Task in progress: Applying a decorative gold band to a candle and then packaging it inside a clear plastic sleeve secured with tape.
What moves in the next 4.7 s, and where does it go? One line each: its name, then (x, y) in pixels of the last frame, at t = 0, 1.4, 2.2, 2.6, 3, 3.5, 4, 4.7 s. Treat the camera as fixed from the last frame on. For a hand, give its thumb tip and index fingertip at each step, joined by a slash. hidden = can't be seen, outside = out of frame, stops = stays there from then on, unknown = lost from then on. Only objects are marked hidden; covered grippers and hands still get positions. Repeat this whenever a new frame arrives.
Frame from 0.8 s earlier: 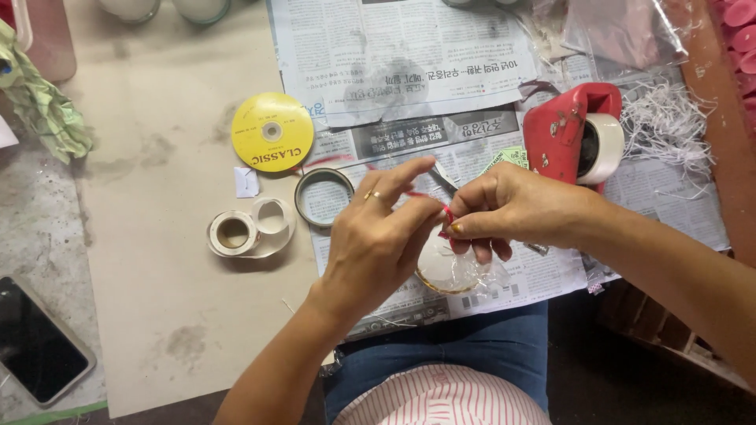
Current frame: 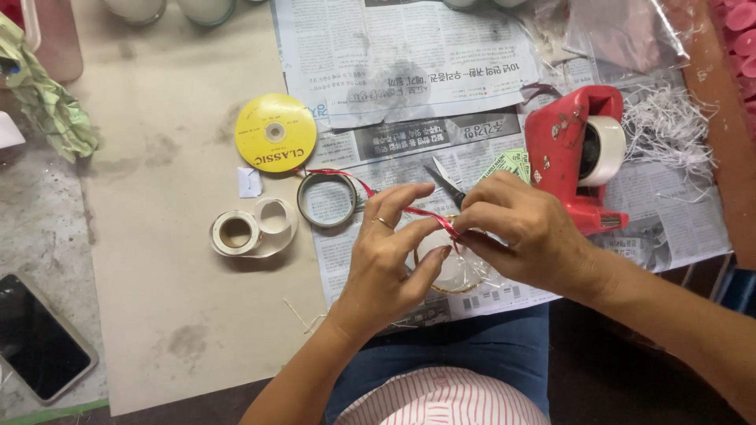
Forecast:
black-handled scissors: (449, 185) (449, 185) (532, 323) (471, 322) (478, 328) (464, 300) (538, 296) (502, 273)
thin red ribbon: (435, 220) (461, 229) (431, 252) (427, 257) (422, 262) (399, 241) (351, 208) (351, 208)
left hand: (446, 244)/(444, 227) (454, 272)/(451, 258) (429, 249)/(427, 229) (416, 247)/(407, 251) (414, 251)/(406, 254) (408, 252)/(403, 253) (456, 261)/(456, 240) (463, 236)/(470, 245)
right hand: (459, 231)/(460, 229) (461, 195)/(457, 191) (570, 371)/(502, 304) (495, 362)/(448, 319) (504, 372)/(461, 335) (477, 341)/(451, 305) (537, 351)/(537, 280) (518, 302)/(502, 253)

